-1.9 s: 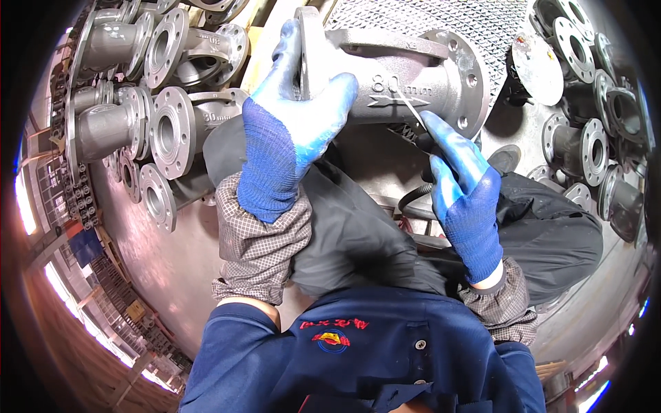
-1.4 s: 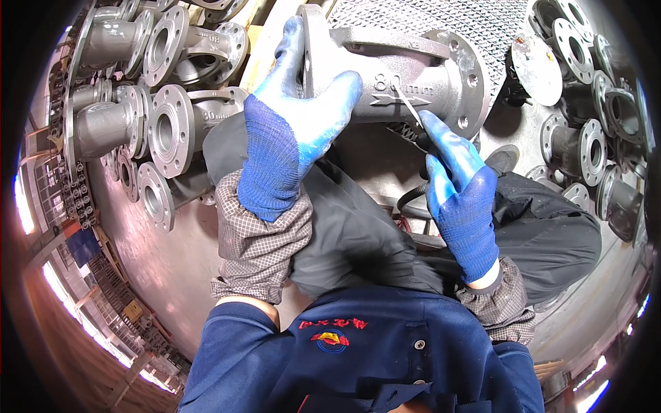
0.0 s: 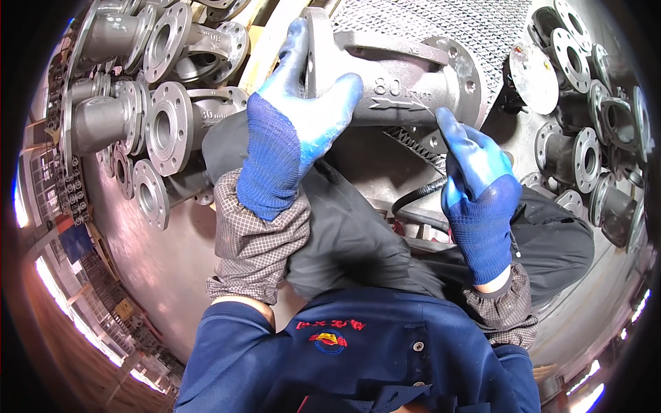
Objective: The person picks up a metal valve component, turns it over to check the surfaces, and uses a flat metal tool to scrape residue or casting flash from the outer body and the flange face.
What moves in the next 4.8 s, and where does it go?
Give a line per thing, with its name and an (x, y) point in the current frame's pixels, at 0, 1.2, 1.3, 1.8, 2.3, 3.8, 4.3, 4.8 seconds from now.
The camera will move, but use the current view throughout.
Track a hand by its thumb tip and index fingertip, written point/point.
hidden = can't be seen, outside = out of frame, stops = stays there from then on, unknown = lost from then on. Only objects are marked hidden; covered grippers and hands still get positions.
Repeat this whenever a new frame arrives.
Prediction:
grey flanged cast valve body: (395, 81) (391, 77) (392, 78) (392, 78) (386, 78) (381, 73) stops
flat metal scraper blade: (438, 118) (431, 114) (432, 115) (432, 116) (422, 101) (417, 95) stops
left hand: (346, 78)/(308, 30) (361, 77)/(314, 26) (361, 79)/(314, 28) (355, 75)/(310, 27) (333, 71)/(305, 31) (333, 67)/(308, 24) (332, 67)/(310, 24) (331, 62)/(308, 17)
right hand: (463, 160)/(445, 118) (466, 155)/(439, 109) (466, 155)/(439, 109) (465, 156)/(444, 108) (464, 119)/(433, 92) (456, 105)/(429, 82) (458, 110)/(429, 82) (459, 109)/(430, 83)

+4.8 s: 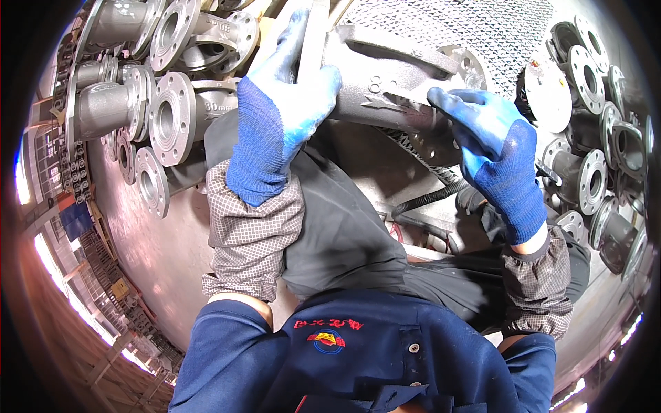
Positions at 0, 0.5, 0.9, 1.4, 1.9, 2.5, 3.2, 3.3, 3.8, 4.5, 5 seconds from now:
grey flanged cast valve body: (390, 78) (389, 78) (389, 79) (382, 81) (387, 83) (457, 94) (458, 87) (458, 87) (457, 88) (454, 85) (453, 84)
flat metal scraper blade: (426, 107) (425, 108) (430, 107) (457, 81) (460, 84) (486, 129) (473, 117) (472, 116) (467, 118) (486, 110) (475, 109)
left hand: (337, 65)/(317, 15) (337, 68)/(316, 20) (335, 67)/(313, 22) (315, 67)/(296, 34) (320, 78)/(318, 45) (405, 94)/(392, 64) (406, 84)/(398, 70) (402, 81)/(397, 71) (407, 80)/(396, 70) (394, 62)/(390, 53) (408, 63)/(403, 69)
right hand: (468, 122)/(440, 94) (466, 128)/(440, 96) (478, 129)/(443, 96) (479, 118)/(468, 74) (470, 118)/(470, 87) (503, 165)/(496, 123) (486, 148)/(482, 114) (484, 149)/(482, 115) (484, 158)/(476, 116) (517, 145)/(494, 104) (510, 133)/(486, 106)

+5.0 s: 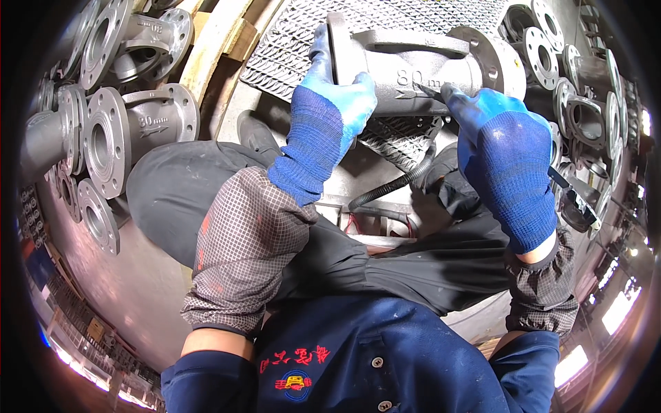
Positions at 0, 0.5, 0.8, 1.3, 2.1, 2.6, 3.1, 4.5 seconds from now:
grey flanged cast valve body: (415, 72) (414, 72) (413, 73) (413, 70) (407, 59) (390, 72) (339, 96) (351, 70)
flat metal scraper blade: (440, 98) (443, 81) (472, 60) (474, 96) (474, 132) (442, 150) (382, 183) (402, 160)
left hand: (367, 52)/(357, 57) (356, 49)/(359, 61) (363, 72)/(346, 45) (354, 64)/(336, 30) (323, 28)/(324, 17) (320, 62)/(337, 39) (339, 90)/(260, 17) (335, 77)/outside
right hand: (478, 121)/(452, 94) (485, 106)/(454, 77) (506, 98)/(488, 61) (494, 94)/(490, 80) (487, 84)/(481, 72) (469, 95)/(467, 82) (403, 110)/(382, 101) (422, 90)/(413, 77)

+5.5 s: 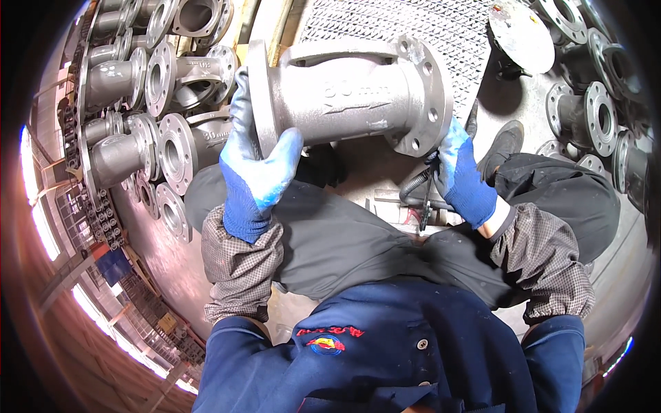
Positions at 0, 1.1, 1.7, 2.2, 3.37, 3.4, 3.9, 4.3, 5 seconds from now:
grey flanged cast valve body: (349, 97) (365, 78) (347, 89) (353, 85) (375, 91) (377, 87) (420, 41) (403, 39) (400, 25)
flat metal scraper blade: (429, 186) (463, 132) (460, 115) (469, 104) (480, 41) (485, 38) (508, 68) (509, 46) (507, 1)
left hand: (293, 134)/(256, 93) (313, 62)/(280, 16) (262, 80)/(264, 46) (268, 79)/(264, 43) (288, 74)/(293, 62) (296, 78)/(298, 59) (407, 17)/outside (330, 34)/(348, 27) (351, 5)/(356, 2)
right hand: (433, 120)/(423, 105) (469, 70)/(453, 61) (463, 65)/(444, 48) (468, 62)/(453, 39) (463, 53)/(451, 21) (475, 60)/(466, 29) (497, 53)/(484, 64) (483, 51)/(481, 20) (478, 24)/(468, 8)

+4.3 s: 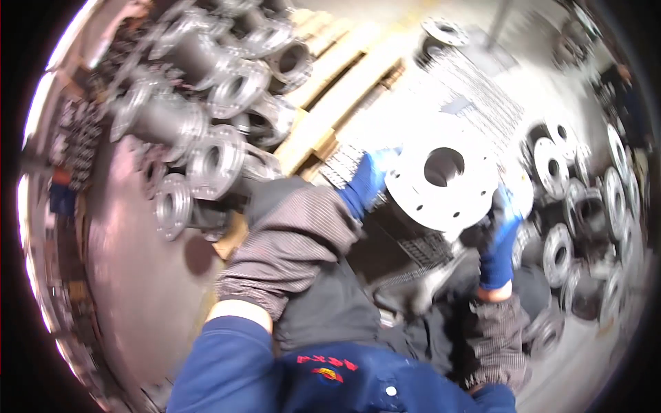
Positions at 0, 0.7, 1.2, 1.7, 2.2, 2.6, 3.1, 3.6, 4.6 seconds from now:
grey flanged cast valve body: (440, 178) (440, 166) (286, 18) (261, 25) hidden hidden hidden hidden hidden
grey flanged cast valve body: hidden hidden hidden hidden (543, 316) (543, 316) (543, 316) (526, 310) (521, 279)
flat metal scraper blade: (501, 199) (512, 169) outside (325, 12) (381, 124) (428, 271) (589, 272) (584, 311) (565, 292)
left hand: (398, 153)/(408, 153) (420, 140)/(419, 136) (230, 43)/(238, 23) (265, 33)/(261, 31) (296, 65)/(295, 62) (353, 39)/(360, 36) (514, 262)/(512, 254) (523, 296)/(513, 283) (507, 241)/(502, 242)
right hand: (484, 199)/(491, 180) (488, 181)/(486, 169) outside outside (435, 157)/(417, 171) (418, 270)/(391, 259) (590, 272)/(577, 244) (584, 306)/(574, 302) (554, 284)/(550, 280)

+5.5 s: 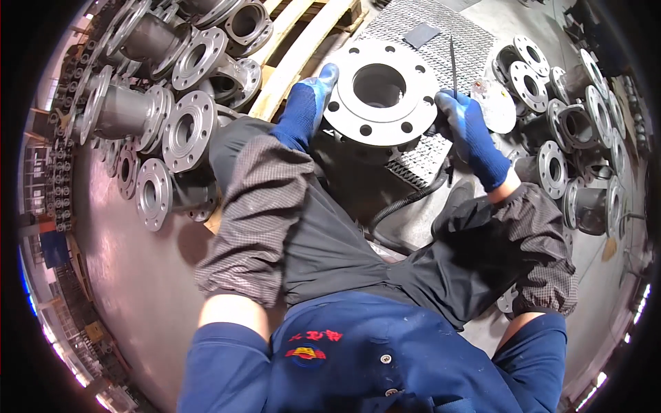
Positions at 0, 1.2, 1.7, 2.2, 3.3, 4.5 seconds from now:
grey flanged cast valve body: (380, 98) (437, 103) (454, 68) (432, 69) (404, 62) (442, 49)
flat metal scraper blade: (454, 93) (522, 96) (475, 72) (507, 89) (456, 128) (480, 98)
left hand: (330, 71)/(339, 73) (393, 77)/(382, 84) (352, 62)/(346, 49) (366, 119)/(337, 54) (328, 85)/(311, 55) (362, 64)/(341, 27)
right hand: (440, 94)/(435, 107) (488, 122)/(484, 105) (452, 84)/(442, 71) (493, 83)/(477, 81) (442, 124)/(432, 137) (462, 94)/(445, 94)

